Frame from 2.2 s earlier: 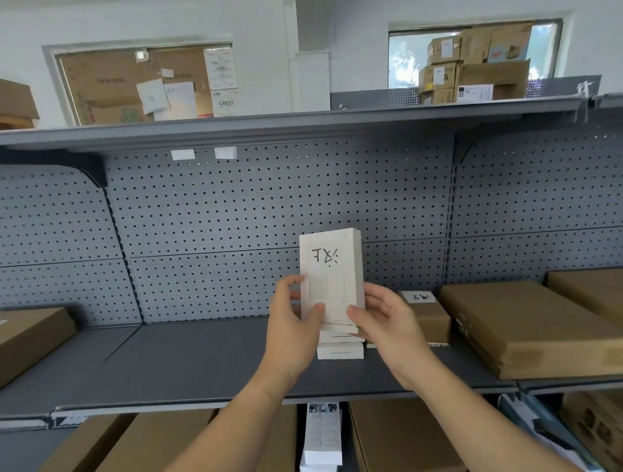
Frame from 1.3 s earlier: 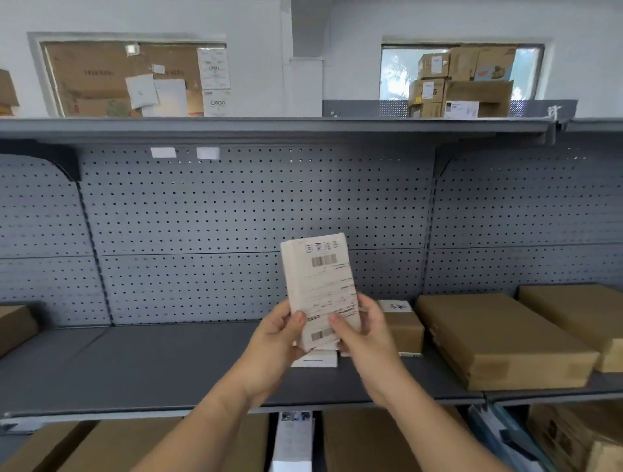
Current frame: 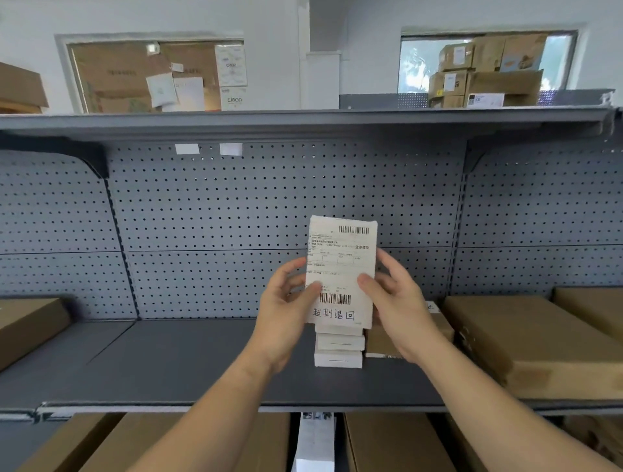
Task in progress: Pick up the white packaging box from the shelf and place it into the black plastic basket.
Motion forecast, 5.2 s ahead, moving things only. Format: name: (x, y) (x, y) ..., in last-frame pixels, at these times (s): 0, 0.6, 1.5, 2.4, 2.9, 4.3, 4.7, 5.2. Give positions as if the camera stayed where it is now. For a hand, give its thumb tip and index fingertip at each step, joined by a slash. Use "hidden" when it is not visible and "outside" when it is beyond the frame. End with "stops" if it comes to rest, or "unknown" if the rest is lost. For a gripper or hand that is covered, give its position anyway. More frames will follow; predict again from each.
white packaging box with shipping label: (342, 272) (346, 268) outside outside outside outside outside outside
left hand: (317, 285)/(311, 263) (324, 283)/(319, 261) outside unknown
right hand: (361, 277)/(371, 247) (365, 284)/(374, 258) outside outside outside outside outside outside

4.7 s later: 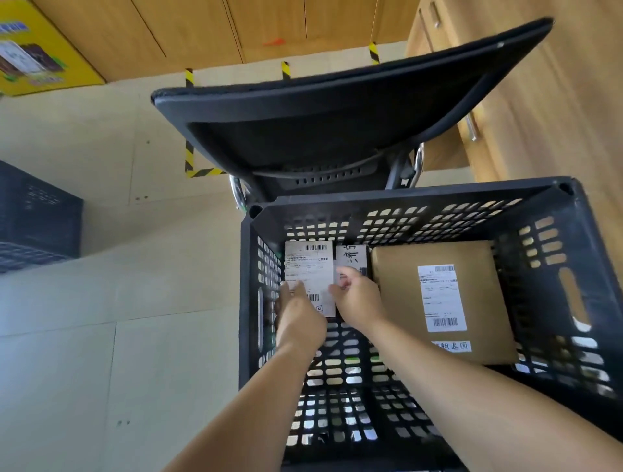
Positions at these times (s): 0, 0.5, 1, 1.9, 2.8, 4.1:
white packaging box with shipping label: (310, 277) (322, 380) hidden hidden hidden hidden
left hand: (304, 320)/(299, 278) outside unknown
right hand: (332, 285)/(330, 274) outside unknown

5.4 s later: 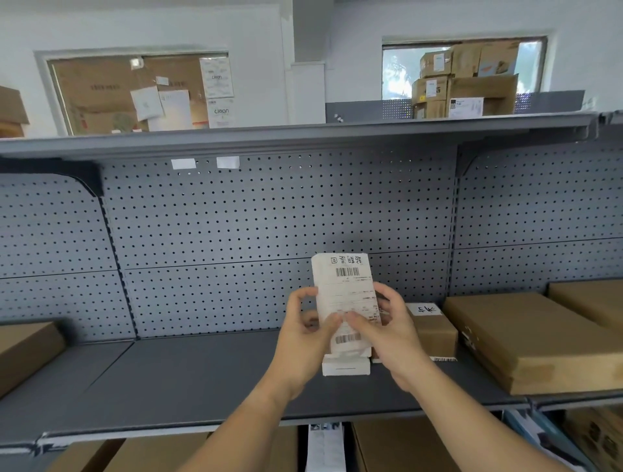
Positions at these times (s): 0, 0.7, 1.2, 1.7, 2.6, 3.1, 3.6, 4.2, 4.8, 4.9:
white packaging box with shipping label: (346, 303) (343, 295) (344, 288) (345, 275) (199, 326) outside outside outside outside outside
left hand: (337, 311)/(325, 293) (308, 288)/(304, 258) (320, 294)/(311, 269) (330, 285)/(317, 257) (103, 397)/(97, 364) unknown
right hand: (349, 312)/(371, 285) (370, 283)/(377, 255) (363, 289)/(375, 251) (363, 287)/(373, 261) (225, 333)/(228, 301) outside outside outside outside outside

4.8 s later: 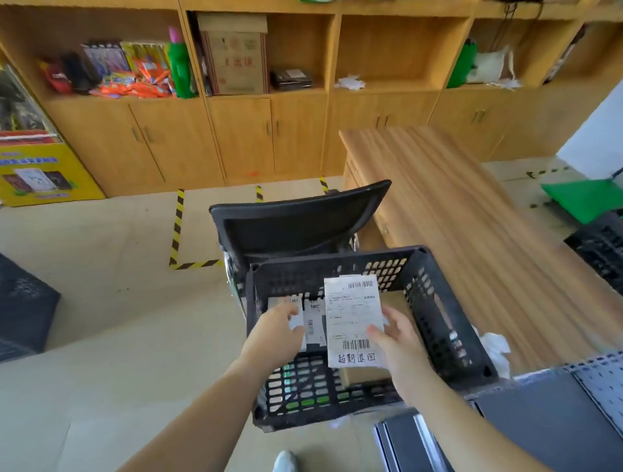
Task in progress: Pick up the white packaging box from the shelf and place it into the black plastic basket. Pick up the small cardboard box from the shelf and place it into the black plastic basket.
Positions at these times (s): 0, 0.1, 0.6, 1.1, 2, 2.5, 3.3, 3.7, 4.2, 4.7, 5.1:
white packaging box with shipping label: (353, 321) (347, 318) (324, 315) (318, 313) (314, 316) (322, 308) hidden hidden hidden hidden hidden
left hand: (299, 324)/(296, 307) (304, 320)/(300, 312) (314, 326)/(309, 318) (306, 327)/(299, 309) (279, 353)/(293, 310) (310, 297)/(309, 280) unknown
right hand: (366, 331)/(375, 310) (360, 327)/(367, 310) (335, 319)/(339, 310) (323, 315)/(328, 309) (321, 343)/(311, 316) (325, 296)/(320, 280) unknown

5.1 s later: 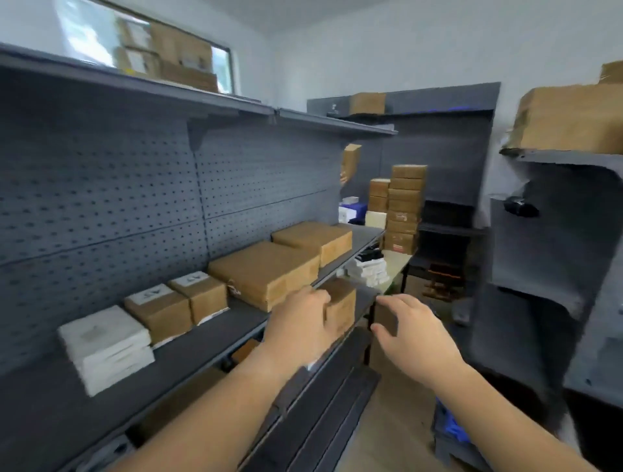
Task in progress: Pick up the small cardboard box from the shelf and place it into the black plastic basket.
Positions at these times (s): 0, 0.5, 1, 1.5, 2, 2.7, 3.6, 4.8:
white packaging box with shipping label: (103, 334) (103, 334) (104, 342) (102, 342) (96, 315) (115, 312) (105, 298) (109, 282)
left hand: (334, 317)/(330, 301) (115, 368)/(101, 356) (91, 357)/(87, 360) (77, 371)/(75, 360) (98, 338)/(77, 322) (106, 329)/(109, 308) (77, 307)/(21, 292) (51, 293)/(42, 270)
right hand: (376, 321)/(377, 293) (173, 341)/(170, 315) (127, 342)/(135, 329) (136, 343)/(135, 325) (127, 325)/(125, 297) (132, 318)/(141, 285) (142, 278)/(141, 248) (144, 271)/(145, 245)

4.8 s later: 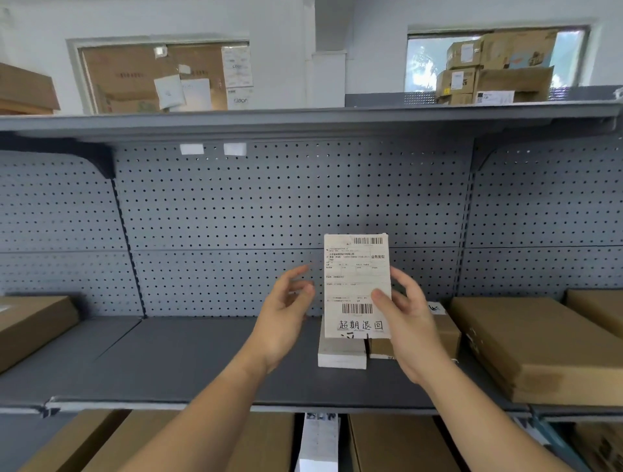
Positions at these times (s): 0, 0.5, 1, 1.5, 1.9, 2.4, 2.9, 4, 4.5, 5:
white packaging box with shipping label: (356, 286) (211, 320) outside outside outside outside outside outside outside outside
left hand: (311, 286)/(312, 267) (130, 364)/(109, 339) outside outside outside outside outside outside outside outside
right hand: (375, 293)/(384, 268) (233, 324)/(238, 293) outside outside outside outside outside outside outside outside

